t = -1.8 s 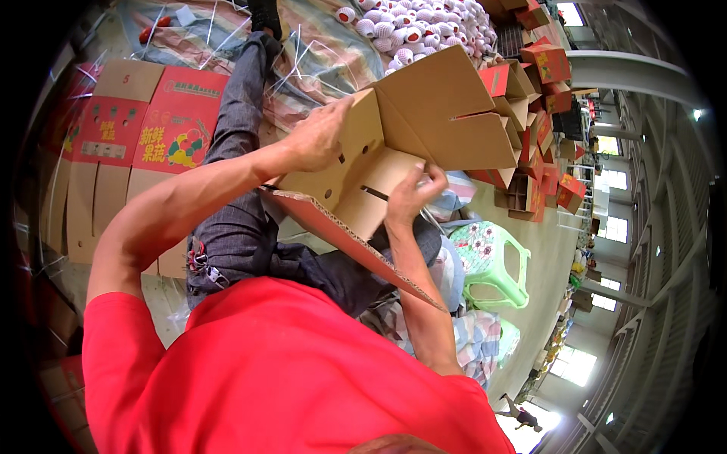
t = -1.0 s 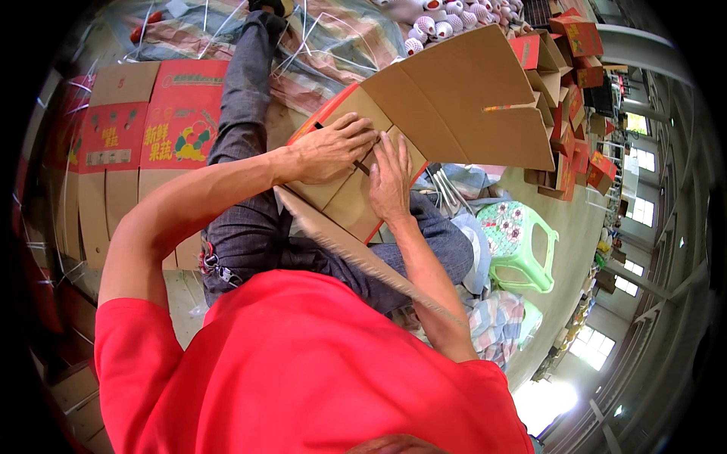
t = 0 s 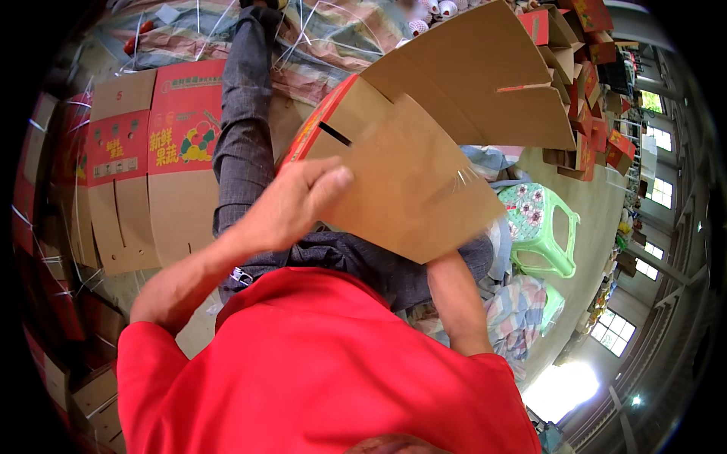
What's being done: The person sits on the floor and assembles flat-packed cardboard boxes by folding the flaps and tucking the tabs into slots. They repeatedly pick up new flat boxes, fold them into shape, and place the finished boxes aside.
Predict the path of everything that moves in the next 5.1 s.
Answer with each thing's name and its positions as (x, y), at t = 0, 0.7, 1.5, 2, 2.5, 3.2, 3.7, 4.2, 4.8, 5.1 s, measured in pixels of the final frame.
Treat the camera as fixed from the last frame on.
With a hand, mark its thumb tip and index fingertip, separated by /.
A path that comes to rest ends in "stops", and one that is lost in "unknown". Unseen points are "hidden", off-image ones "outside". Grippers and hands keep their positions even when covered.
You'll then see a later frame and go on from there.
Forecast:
red and brown cardboard fruit box: (375, 159) (368, 168) (372, 163) (378, 156) (379, 149) (376, 154) (367, 158) (384, 167) (377, 175) (371, 163)
left hand: (344, 175)/(340, 193) (277, 184)/(303, 140) (341, 137)/(339, 146) (372, 165)/(356, 151) (369, 133)/(344, 85) (360, 145)/(347, 104) (349, 84)/(337, 58) (343, 167)/(356, 132) (359, 175)/(366, 152) (372, 118)/(381, 98)
right hand: (381, 164)/(383, 140) (390, 218)/(388, 212) (401, 205)/(406, 192) (406, 193)/(410, 179) (435, 180)/(433, 167) (415, 182)/(410, 173) (399, 178)/(405, 169) (399, 190)/(406, 173) (404, 192)/(409, 173) (390, 185)/(389, 171)

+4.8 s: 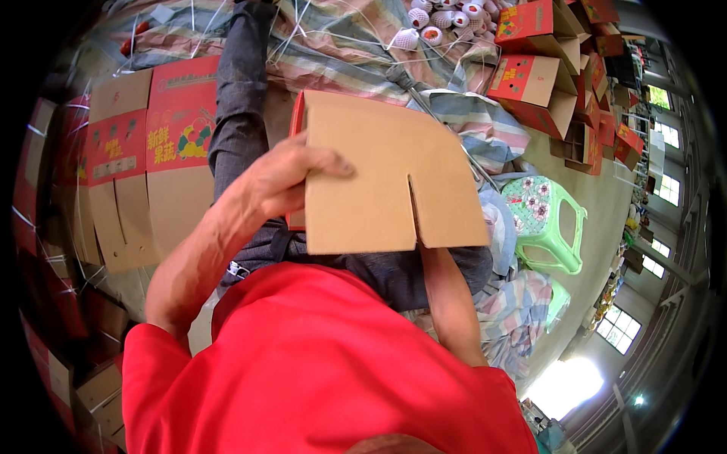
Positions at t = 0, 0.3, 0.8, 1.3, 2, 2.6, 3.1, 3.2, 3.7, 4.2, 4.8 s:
red and brown cardboard fruit box: (373, 168) (367, 155) (361, 147) (355, 153) (345, 157) (345, 170) (344, 181) (343, 184) (347, 195) (347, 201) (344, 194)
left hand: (347, 169)/(358, 145) (361, 109)/(372, 87) (357, 89)/(362, 70) (339, 106)/(344, 86) (331, 115)/(331, 93) (340, 121)/(349, 111) (344, 140)/(345, 126) (343, 145)/(342, 131) (338, 157)/(348, 140) (331, 177)/(341, 156) (335, 163)/(351, 142)
right hand: (404, 185)/(409, 166) (390, 178)/(389, 164) (390, 165)/(396, 150) (401, 164)/(405, 149) (410, 136)/(413, 104) (409, 153)/(412, 120) (404, 170)/(414, 137) (404, 174)/(413, 140) (405, 186)/(416, 152) (407, 200)/(415, 168) (404, 193)/(417, 150)

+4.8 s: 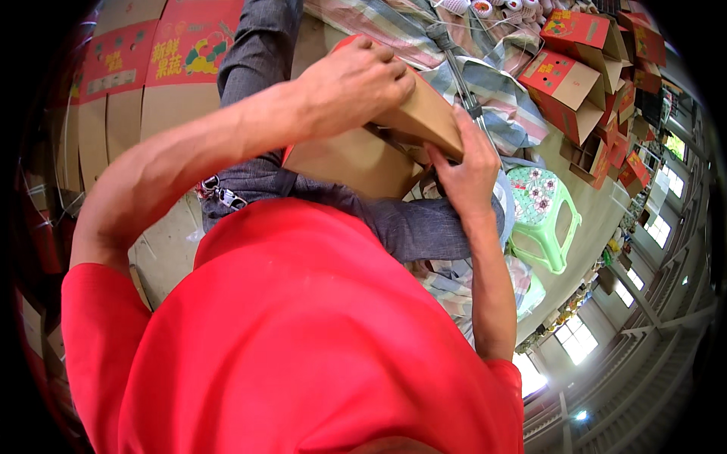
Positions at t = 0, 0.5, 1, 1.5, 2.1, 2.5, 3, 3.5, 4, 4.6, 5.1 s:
red and brown cardboard fruit box: (373, 134) (385, 115) (384, 116) (386, 117) (380, 125) (375, 128) (369, 124) (382, 109) (411, 111) (393, 105) (384, 111)
left hand: (372, 98)/(396, 82) (381, 69)/(394, 53) (389, 67)/(411, 55) (376, 72)/(409, 61) (380, 93)/(405, 71) (356, 150)/(402, 98) (394, 104)/(413, 84) (333, 46)/(320, 23) (371, 66)/(369, 54) (366, 170)/(369, 161) (357, 116)/(370, 89)
right hand: (433, 148)/(460, 109) (437, 133)/(462, 92) (424, 134)/(448, 94) (422, 133)/(443, 94) (429, 133)/(424, 83) (380, 145)/(406, 98) (415, 96)/(428, 73) (434, 100)/(457, 82) (476, 139)/(473, 130) (452, 109)/(467, 99) (438, 114)/(456, 103)

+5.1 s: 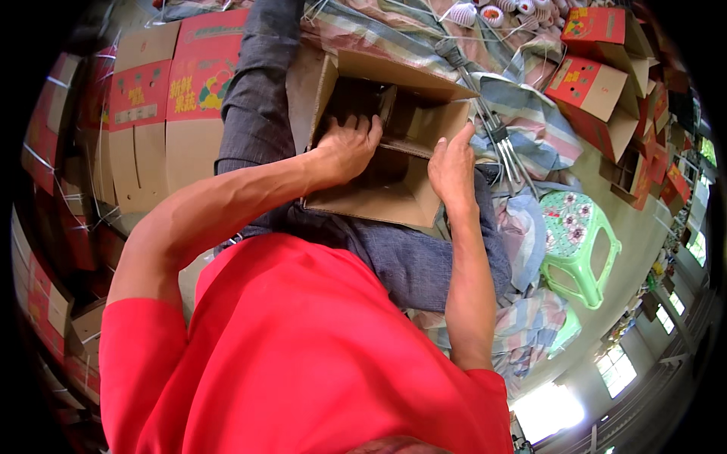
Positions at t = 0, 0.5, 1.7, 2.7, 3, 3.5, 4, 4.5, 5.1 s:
red and brown cardboard fruit box: (386, 142) (390, 135) (399, 72) hidden hidden hidden hidden hidden hidden
red and brown cardboard fruit box: (167, 118) (167, 118) (167, 118) (167, 118) (167, 118) (167, 118) (153, 126) (92, 79) (407, 50)
left hand: (361, 148)/(373, 119) (364, 150)/(371, 122) (239, 89)/(242, 76) (188, 147)/(178, 144) (188, 183)/(173, 193) (204, 160)/(193, 171) (158, 197)/(159, 187) (70, 158)/(75, 141) (207, 64)/(216, 53)
right hand: (443, 141)/(464, 127) (447, 139)/(460, 127) (456, 134)/(455, 124) (415, 94)/(415, 70) (421, 106)/(421, 86) (449, 107)/(453, 94) (419, 83)/(421, 67) (431, 88)/(435, 72) (605, 194)/(582, 121)

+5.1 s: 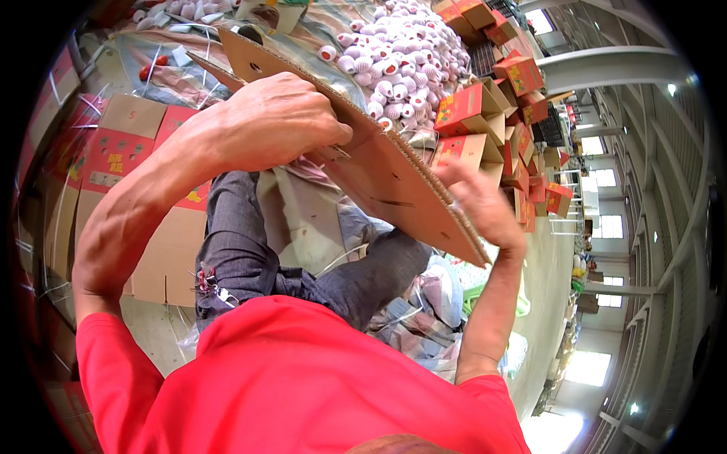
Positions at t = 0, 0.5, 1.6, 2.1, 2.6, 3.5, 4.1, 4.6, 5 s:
red and brown cardboard fruit box: (363, 153) (387, 189) (379, 216) (382, 224) (399, 201) (393, 172) (370, 178) (360, 196) (358, 195)
left hand: (310, 138)/(313, 135) (359, 188)/(362, 184) (371, 224)/(367, 200) (348, 220)/(370, 208) (361, 119)/(388, 107) (417, 154)/(404, 147) (398, 188)/(392, 181) (370, 205)/(366, 192) (342, 208)/(347, 198)
right hand: (461, 179)/(446, 163) (555, 266)/(556, 261) (472, 231)/(471, 223) (452, 225)/(468, 212) (472, 221)/(490, 183) (490, 163)/(464, 163) (411, 146)/(402, 145) (390, 164)/(391, 160) (358, 185)/(358, 180)

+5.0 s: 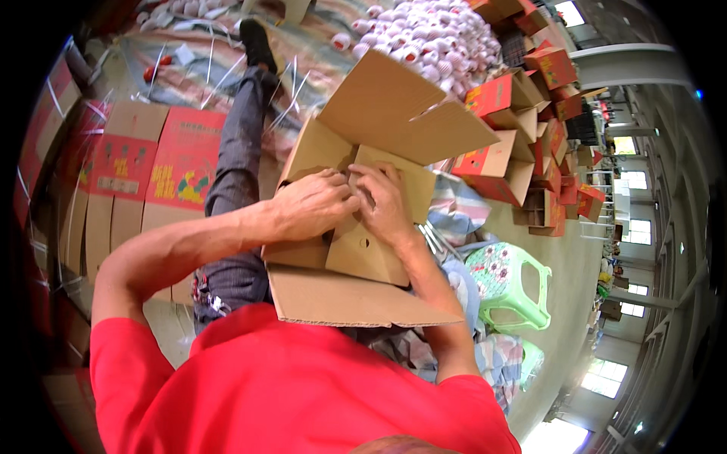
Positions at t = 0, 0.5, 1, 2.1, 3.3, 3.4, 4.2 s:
red and brown cardboard fruit box: (358, 204) (348, 218) (352, 215) (325, 211) (335, 219) (336, 236) (346, 237)
left hand: (338, 219)/(343, 208) (326, 211)/(345, 165) (358, 222)/(368, 190) (299, 336)/(322, 291) (285, 238)/(291, 204) (281, 253)/(290, 224) (308, 229)/(317, 219)
right hand: (359, 193)/(359, 187) (346, 195)/(344, 183) (435, 195)/(440, 185) (354, 199)/(355, 178) (380, 263)/(377, 256) (375, 282)/(374, 277) (381, 285)/(380, 279)

